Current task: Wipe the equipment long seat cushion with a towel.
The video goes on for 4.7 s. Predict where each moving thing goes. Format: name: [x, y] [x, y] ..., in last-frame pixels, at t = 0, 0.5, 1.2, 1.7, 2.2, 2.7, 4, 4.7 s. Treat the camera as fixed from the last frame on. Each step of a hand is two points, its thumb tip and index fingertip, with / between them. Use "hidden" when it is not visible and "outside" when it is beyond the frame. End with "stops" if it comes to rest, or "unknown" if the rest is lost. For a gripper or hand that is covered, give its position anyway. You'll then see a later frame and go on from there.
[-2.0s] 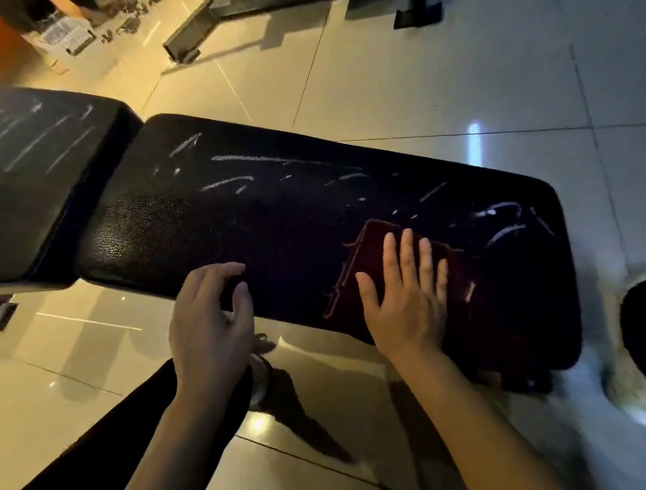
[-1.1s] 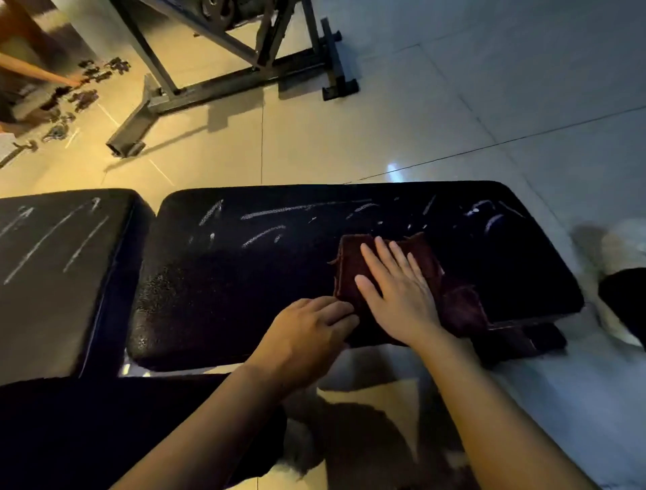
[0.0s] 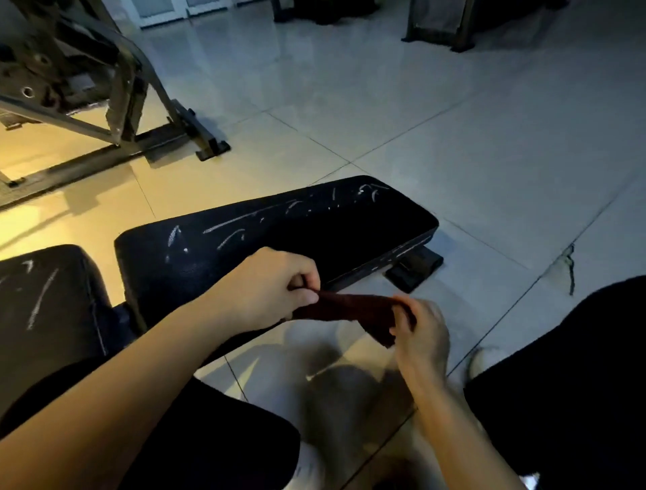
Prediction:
dark red towel: [353, 309] [317, 281] [350, 267] [358, 266] [358, 266] [360, 267] [366, 256] [398, 239]
left hand: [318, 292]/[317, 296] [282, 260]/[285, 257] [309, 254]/[310, 232] [332, 264]/[328, 244] [319, 256]/[318, 255] [332, 247]/[334, 245] [334, 237]/[337, 237] [363, 236]/[357, 220]
right hand: [399, 306]/[395, 293] [350, 263]/[370, 243] [381, 245]/[401, 254] [356, 252]/[388, 255] [407, 255]/[432, 256] [407, 276]/[410, 266] [374, 237]/[403, 247] [419, 218]/[441, 231]

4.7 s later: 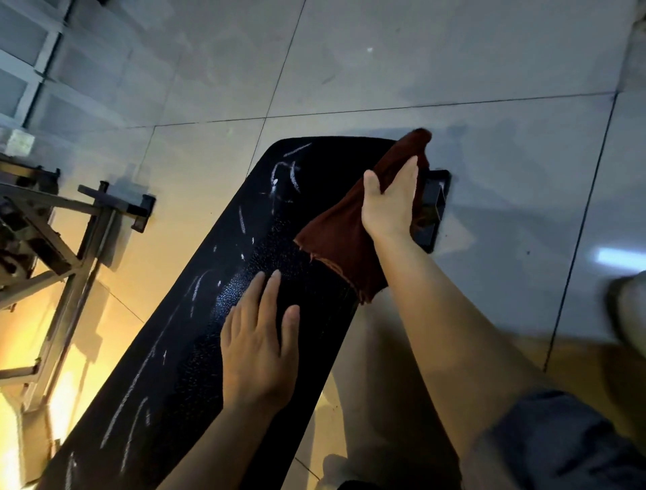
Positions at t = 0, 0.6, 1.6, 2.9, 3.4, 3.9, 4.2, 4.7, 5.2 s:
dark red towel: [363, 217] [351, 237] [363, 222] [359, 257] [383, 195] [390, 202] [386, 211] stops
right hand: [370, 171]/[415, 158] [340, 203]/[395, 172] [365, 188]/[409, 161] [341, 253]/[384, 220] [389, 165]/[413, 146] [379, 190]/[409, 175] [369, 216]/[389, 191] [369, 176]/[411, 160] [366, 194]/[380, 188]

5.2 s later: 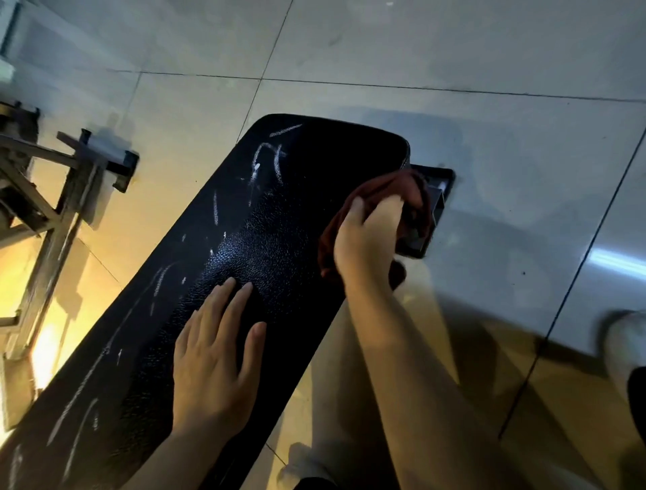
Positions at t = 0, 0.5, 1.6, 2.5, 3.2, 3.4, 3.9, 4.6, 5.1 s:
dark red towel: [373, 220] [359, 250] [363, 246] [359, 255] [356, 358] [356, 397] outside [365, 477] [346, 454]
left hand: [257, 322]/[248, 280] [257, 323]/[249, 280] [258, 323]/[250, 280] [290, 306]/[273, 266] [313, 357]/[311, 381] [308, 396]/[294, 413] [292, 481]/outside outside/[291, 464] [246, 460]/[233, 480]
right hand: [356, 196]/[373, 188] [333, 248]/[338, 245] [318, 255]/[337, 242] [325, 259]/[333, 263] [406, 315]/[415, 282] [381, 332]/[394, 277] [466, 380]/[439, 376] [454, 403]/[419, 405] [423, 386]/[418, 386]

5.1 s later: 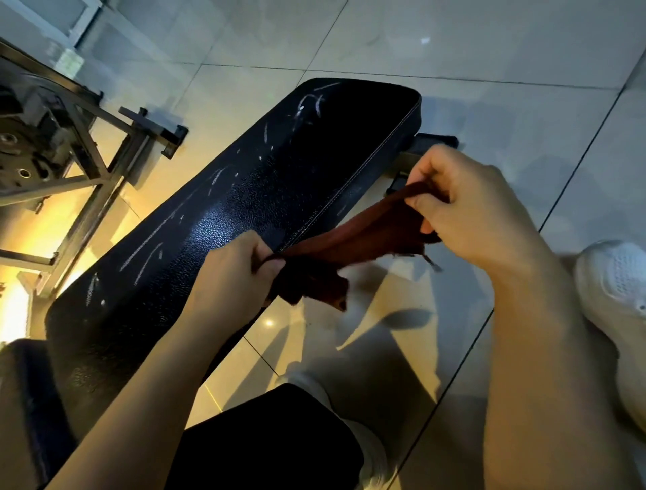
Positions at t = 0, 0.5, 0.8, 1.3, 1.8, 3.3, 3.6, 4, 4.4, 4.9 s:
dark red towel: [351, 245] [352, 280] [355, 259] [369, 273] [362, 256] [336, 198] [365, 163] [345, 184] [386, 145] [340, 190]
left hand: [279, 257]/[270, 263] [292, 286]/[291, 270] [288, 264]/[279, 262] [296, 289]/[296, 271] [305, 289]/[306, 268] [269, 216]/[273, 202] [271, 214]/[265, 192] [265, 209]/[261, 193] [268, 213]/[263, 196] [270, 216]/[264, 199]
right hand: [409, 190]/[405, 185] [417, 214]/[413, 210] [418, 214]/[415, 217] [429, 227]/[428, 229] [424, 210]/[420, 195] [333, 176]/[378, 170] [372, 130]/[412, 128] [338, 169]/[378, 159] [399, 100]/[429, 101] [330, 183]/[361, 166]

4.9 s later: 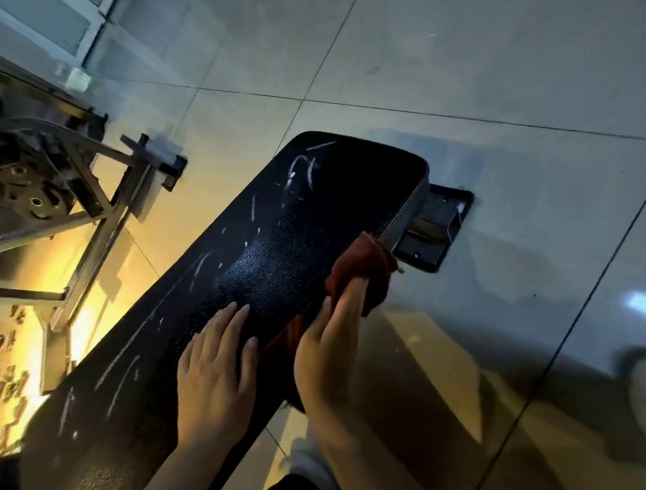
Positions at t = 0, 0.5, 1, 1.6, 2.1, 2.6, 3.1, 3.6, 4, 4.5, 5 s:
dark red towel: [333, 303] [382, 230] [370, 256] [400, 208] [387, 232] [319, 342] outside outside outside outside outside
left hand: [253, 339]/[248, 305] [254, 338]/[248, 303] [252, 340]/[247, 304] [254, 338]/[248, 304] [255, 336]/[250, 303] [320, 421]/[305, 349] [226, 485]/[203, 489] outside [34, 471]/outside outside [2, 455]/[19, 437]
right hand: [321, 297]/[358, 270] [390, 196]/[431, 188] [352, 235]/[392, 217] [402, 170]/[427, 153] [400, 205]/[411, 193] [315, 324]/[325, 296] outside unknown

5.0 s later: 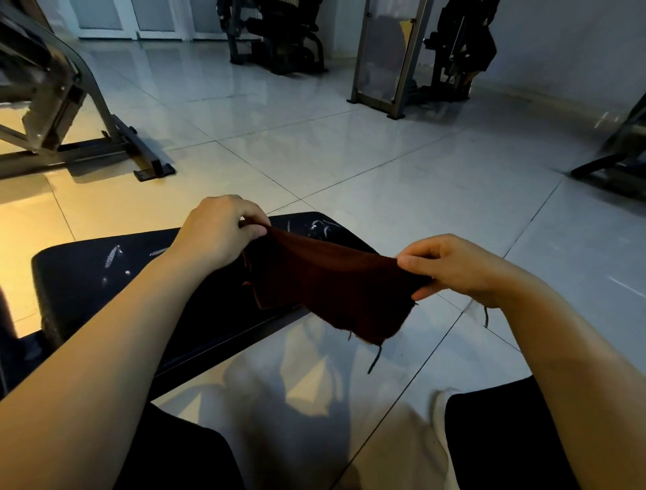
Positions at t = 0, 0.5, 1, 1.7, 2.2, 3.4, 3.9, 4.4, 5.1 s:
dark red towel: [328, 283] [334, 282] [297, 306] [279, 294] [359, 266] [363, 261] [355, 269] [366, 264] [361, 266]
left hand: [264, 225]/[270, 224] [273, 229]/[282, 229] [236, 211]/[244, 212] [301, 312]/[308, 270] [372, 273]/[377, 248] [345, 264]/[341, 246] [345, 265]/[341, 247] [352, 256]/[353, 238] [324, 260]/[320, 252]
right hand: [398, 264]/[387, 269] [404, 264]/[407, 261] [358, 305]/[358, 300] [354, 310]/[355, 305] [380, 301]/[381, 296] [370, 245]/[376, 260] [360, 256]/[378, 270] [356, 262]/[381, 259] [344, 259]/[351, 247]

